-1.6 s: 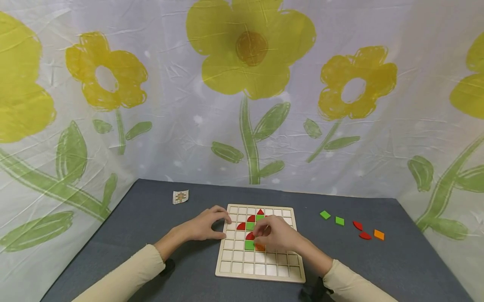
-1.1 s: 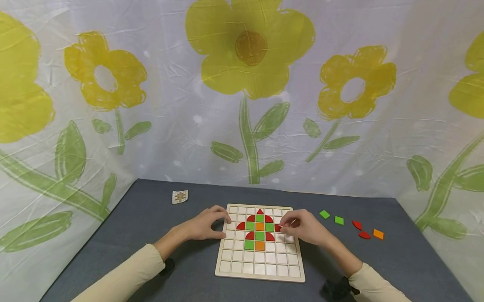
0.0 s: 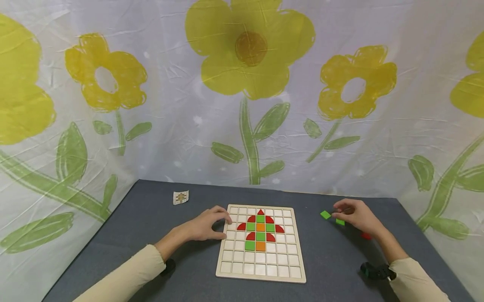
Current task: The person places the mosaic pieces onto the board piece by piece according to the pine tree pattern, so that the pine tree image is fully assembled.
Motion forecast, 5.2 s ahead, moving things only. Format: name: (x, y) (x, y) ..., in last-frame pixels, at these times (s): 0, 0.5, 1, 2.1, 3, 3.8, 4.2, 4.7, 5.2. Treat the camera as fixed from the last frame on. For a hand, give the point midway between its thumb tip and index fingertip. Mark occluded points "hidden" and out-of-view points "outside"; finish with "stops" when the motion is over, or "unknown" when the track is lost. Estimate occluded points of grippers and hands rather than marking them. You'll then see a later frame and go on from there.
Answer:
green square mosaic tile: (326, 215) (326, 215) (325, 215) (329, 212) (322, 221) (296, 234) (287, 238) (275, 244) (271, 245)
right hand: (325, 211) (319, 212) (315, 214) (317, 212) (310, 221) (290, 231) (279, 232) (268, 239) (264, 241)

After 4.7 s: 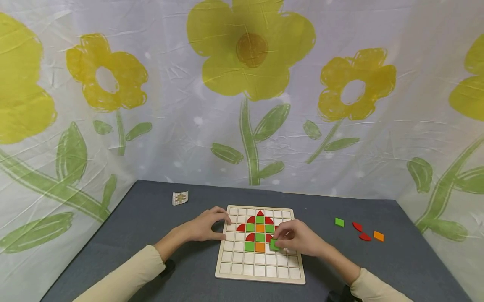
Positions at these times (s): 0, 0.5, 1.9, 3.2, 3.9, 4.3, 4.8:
right hand: (268, 240) (263, 242) (290, 240) (352, 236) stops

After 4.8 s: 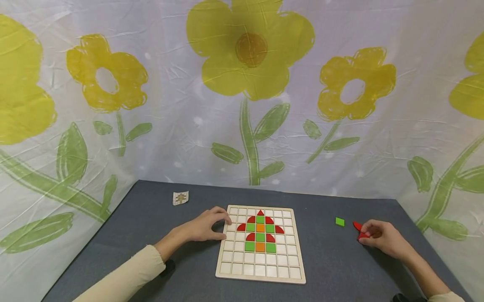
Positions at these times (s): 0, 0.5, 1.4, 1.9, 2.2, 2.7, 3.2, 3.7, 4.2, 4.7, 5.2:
red quarter-circle mosaic tile: (364, 236) (355, 232) (324, 235) (314, 237) (307, 239) (294, 243) (278, 241) (257, 243) (242, 244) (239, 245) (238, 246)
right hand: (352, 235) (346, 229) (317, 233) (304, 235) (299, 237) (287, 239) (272, 236) (251, 238) (237, 240) (233, 241) (233, 243)

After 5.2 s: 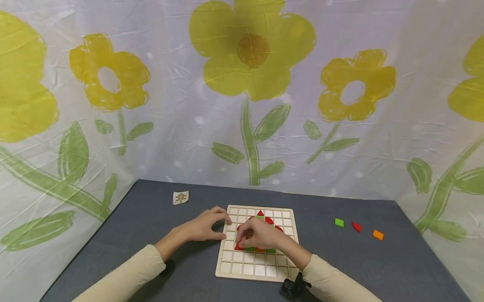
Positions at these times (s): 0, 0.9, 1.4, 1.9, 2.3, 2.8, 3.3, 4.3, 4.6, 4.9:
right hand: (233, 242) (234, 243) (244, 239) (267, 239) (289, 237) (318, 235) (339, 231) (346, 223) stops

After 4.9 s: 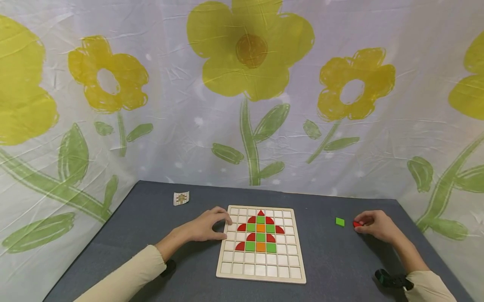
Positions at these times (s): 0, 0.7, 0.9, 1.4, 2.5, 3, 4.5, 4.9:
red quarter-circle mosaic tile: (358, 224) (351, 222) (346, 222) (335, 228) (311, 234) (297, 242) (281, 249) (281, 249)
right hand: (347, 225) (341, 221) (337, 221) (327, 226) (302, 230) (287, 236) (271, 245) (275, 242)

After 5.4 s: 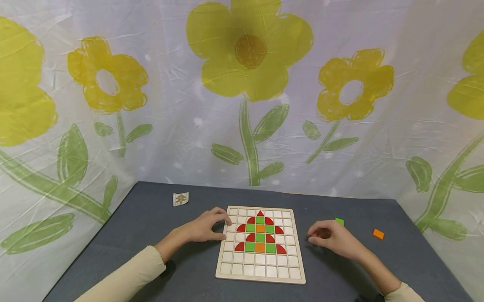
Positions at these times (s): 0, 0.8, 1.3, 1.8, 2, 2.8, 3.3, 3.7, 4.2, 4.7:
green square mosaic tile: (340, 221) (340, 221) (340, 221) (340, 221) (340, 221) (341, 223) (340, 224) (335, 223) (323, 228) (308, 232)
right hand: (302, 237) (337, 229) (338, 225) (332, 220) (331, 221) (331, 223) (331, 222) (328, 221) (315, 226) (301, 230)

